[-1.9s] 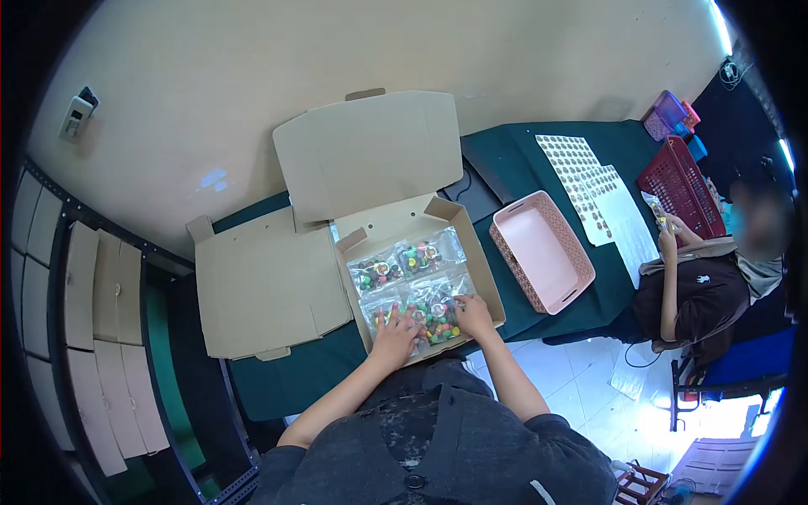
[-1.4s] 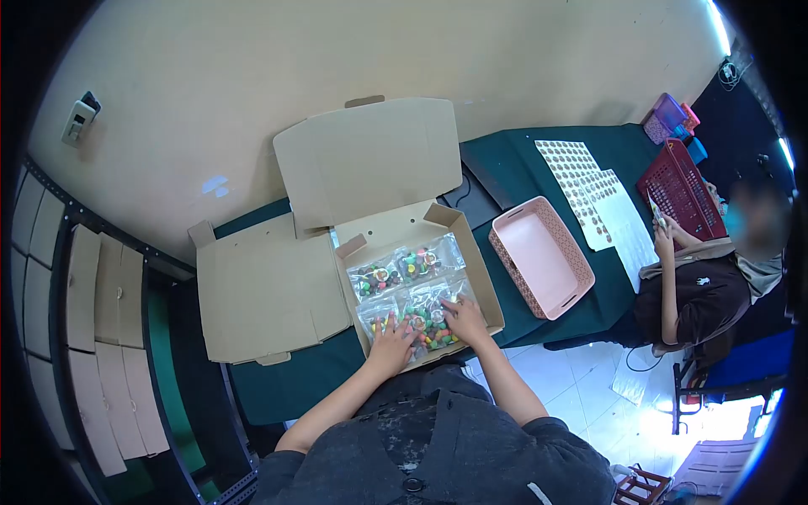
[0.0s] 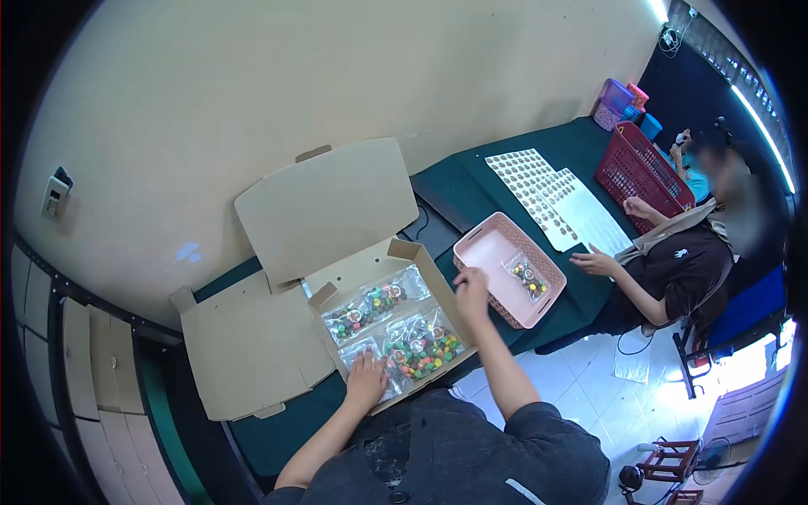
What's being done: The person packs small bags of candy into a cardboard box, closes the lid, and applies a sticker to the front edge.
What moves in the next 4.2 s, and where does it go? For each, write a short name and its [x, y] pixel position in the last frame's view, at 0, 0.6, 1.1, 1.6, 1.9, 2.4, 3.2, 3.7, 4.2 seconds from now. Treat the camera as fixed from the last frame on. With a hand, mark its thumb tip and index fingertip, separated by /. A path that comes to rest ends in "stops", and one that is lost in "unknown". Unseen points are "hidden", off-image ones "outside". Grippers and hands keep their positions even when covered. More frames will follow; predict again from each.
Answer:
clear bag of colorful candy: [525, 276] [517, 259] [340, 335] [355, 358] [354, 350] [355, 352] [352, 361] [363, 363] [366, 370]
left hand: [388, 377]/[382, 356] [391, 368]/[384, 347] [359, 335]/[354, 323] [355, 351]/[358, 337] [367, 353]/[363, 336] [372, 359]/[361, 336] [364, 358]/[357, 340] [387, 374]/[368, 345] [378, 366]/[357, 340]
right hand: [464, 286]/[461, 284] [511, 284]/[521, 274] [381, 368]/[381, 358] [374, 347]/[365, 343] [376, 344]/[367, 340] [377, 347]/[369, 347] [370, 354]/[370, 359] [375, 352]/[369, 351] [382, 345]/[380, 346]

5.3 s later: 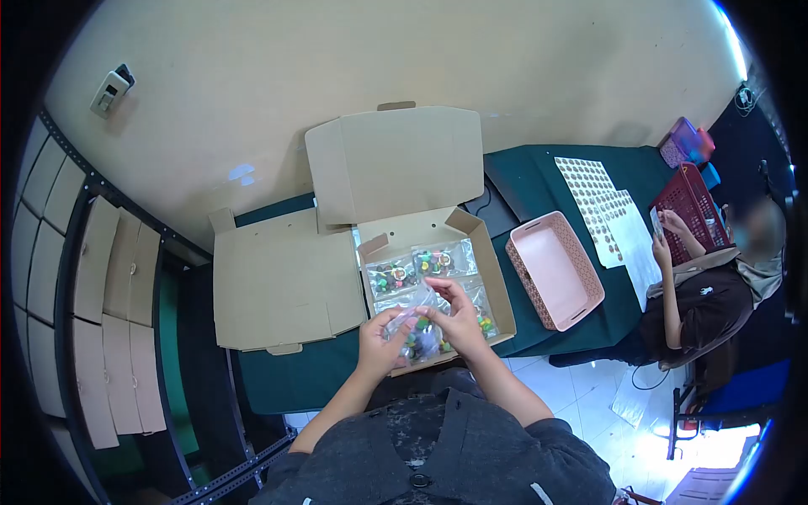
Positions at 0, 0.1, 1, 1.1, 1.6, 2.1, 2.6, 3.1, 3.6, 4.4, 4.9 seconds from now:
clear bag of colorful candy: [418, 326] [415, 325] [416, 319] [413, 313] [413, 318] [420, 316] [412, 308] [418, 323] [421, 328] [410, 317] [406, 317]
left hand: [414, 325]/[413, 314] [411, 324]/[411, 321] [424, 322]/[414, 290] [435, 325]/[423, 290] [400, 314]/[396, 311] [389, 306]/[398, 300] [415, 327]/[401, 292] [406, 321]/[407, 310] [423, 345]/[423, 312] [388, 310]/[400, 304] [405, 322]/[397, 302]
right hand: [422, 309]/[432, 275] [428, 308]/[433, 277] [435, 309]/[423, 289] [426, 316]/[421, 286] [425, 311]/[417, 308] [438, 302]/[439, 306] [421, 321]/[418, 300] [425, 317]/[427, 314] [450, 295]/[437, 305] [416, 318]/[414, 310] [415, 319]/[410, 315]

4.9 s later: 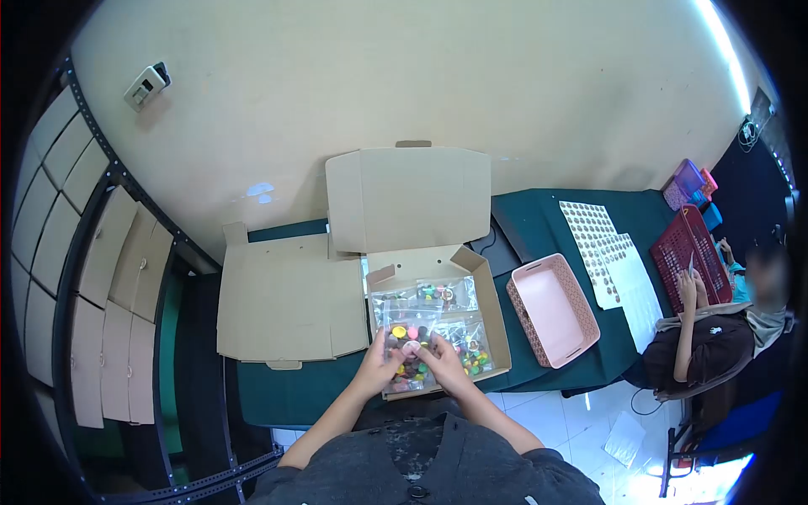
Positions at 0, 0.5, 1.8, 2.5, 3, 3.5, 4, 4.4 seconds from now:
clear bag of colorful candy: [408, 343] [413, 344] [410, 357] [397, 335] [418, 342] [431, 328] [395, 339] [400, 347]
left hand: [406, 347]/[400, 329] [417, 361]/[407, 328] [408, 357]/[409, 344] [411, 351]/[395, 324] [408, 347]/[410, 339] [429, 375]/[409, 328] [395, 342]/[397, 330] [397, 344]/[400, 333]
right hand: [416, 346]/[412, 342] [424, 344]/[423, 336] [425, 346]/[422, 344] [409, 355]/[401, 333] [437, 334]/[441, 336] [453, 322]/[444, 324] [419, 339]/[421, 325] [416, 346]/[405, 342]

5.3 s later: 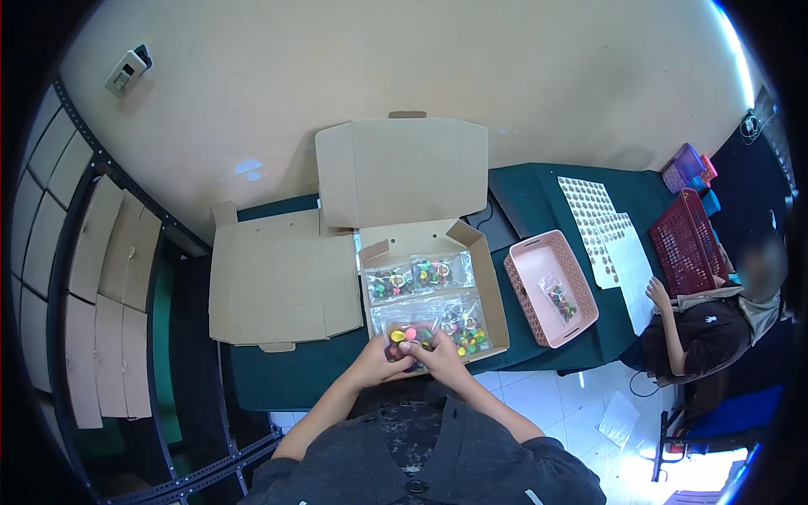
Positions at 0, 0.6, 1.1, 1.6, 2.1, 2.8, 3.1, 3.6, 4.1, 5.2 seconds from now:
clear bag of colorful candy: [408, 335] [459, 298] [433, 335] [436, 333] [436, 333] hidden hidden hidden hidden hidden
clear bag of colorful candy: [559, 299] [559, 299] [559, 299] [559, 299] [556, 301] [377, 287] [403, 309] [393, 316] [401, 317] [447, 323]
left hand: [414, 357]/[411, 333] [396, 326]/[400, 308] [402, 361]/[405, 341] [403, 359]/[406, 344] [400, 345]/[403, 338] [390, 307]/[384, 292] [410, 332]/[399, 303] [392, 320]/[391, 303] [393, 328]/[391, 305] [420, 338]/[411, 306]
right hand: [405, 346]/[405, 329] [469, 297]/[460, 299] [439, 331]/[450, 316] [510, 289]/[514, 274] [551, 318]/[559, 312] [401, 331]/[401, 301] [405, 321]/[398, 314] [405, 319]/[394, 317] [402, 328]/[397, 325] [424, 318]/[413, 326]

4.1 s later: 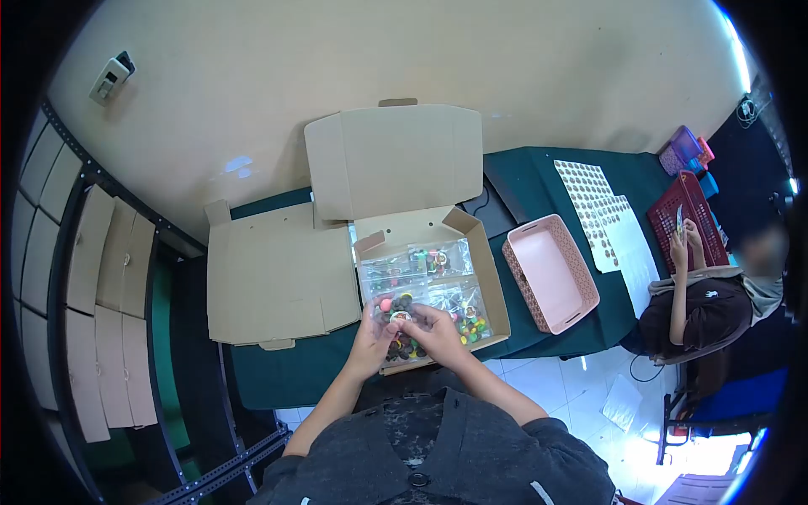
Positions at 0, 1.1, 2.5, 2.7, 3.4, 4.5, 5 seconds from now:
clear bag of colorful candy: [396, 314] [412, 313] [390, 340] [379, 345] [412, 331] [415, 335] [430, 329]
left hand: [391, 322]/[388, 298] [420, 331]/[408, 298] [379, 316]/[385, 318] [365, 310]/[379, 317] [401, 330]/[399, 330] [402, 328]/[409, 321] [411, 335]/[419, 323]
right hand: [401, 321]/[395, 317] [422, 310]/[412, 318] [409, 339]/[401, 328] [401, 344]/[391, 332] [416, 328]/[418, 320] [421, 326]/[422, 316] [457, 300]/[444, 305]

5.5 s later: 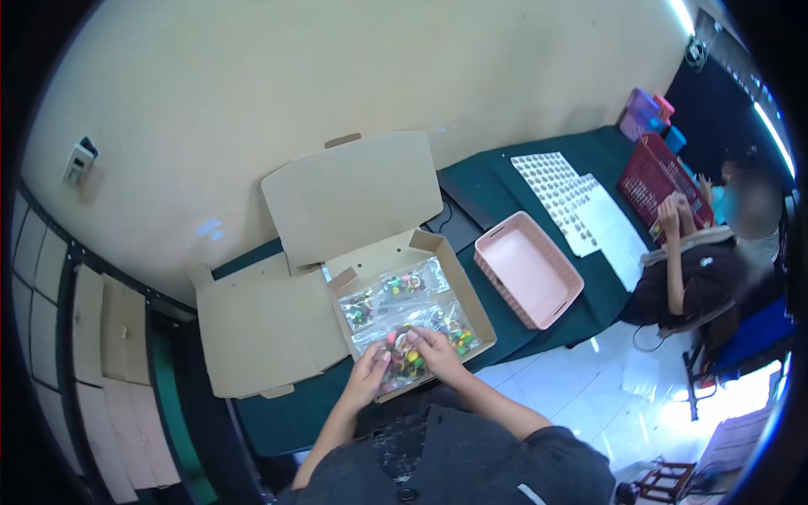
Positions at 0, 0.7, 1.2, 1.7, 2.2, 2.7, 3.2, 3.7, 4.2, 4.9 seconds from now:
clear bag of colorful candy: [403, 347] [423, 346] [418, 343] [418, 343] [418, 343] [418, 343] [418, 343] [418, 343] hidden hidden
clear bag of colorful candy: [659, 230] [659, 230] [659, 230] [659, 230] [659, 230] [659, 230] [558, 275] [604, 259] [531, 266] [402, 319]
left hand: [389, 356]/[393, 342] [394, 385]/[396, 357] [395, 386]/[397, 358] [397, 365]/[400, 335] [402, 370]/[417, 349] [390, 359]/[387, 329] [457, 322]/[441, 292] [517, 290]/[510, 287] [448, 306]/[445, 299] [393, 317]/[397, 320]
right hand: [410, 338]/[404, 332] [443, 340]/[442, 319] [416, 357]/[412, 332] [428, 336]/[432, 316] [419, 342]/[420, 318] [506, 286]/[503, 276] [538, 281]/[549, 267] [521, 300]/[519, 281] [458, 297]/[448, 295] [415, 311]/[410, 307]

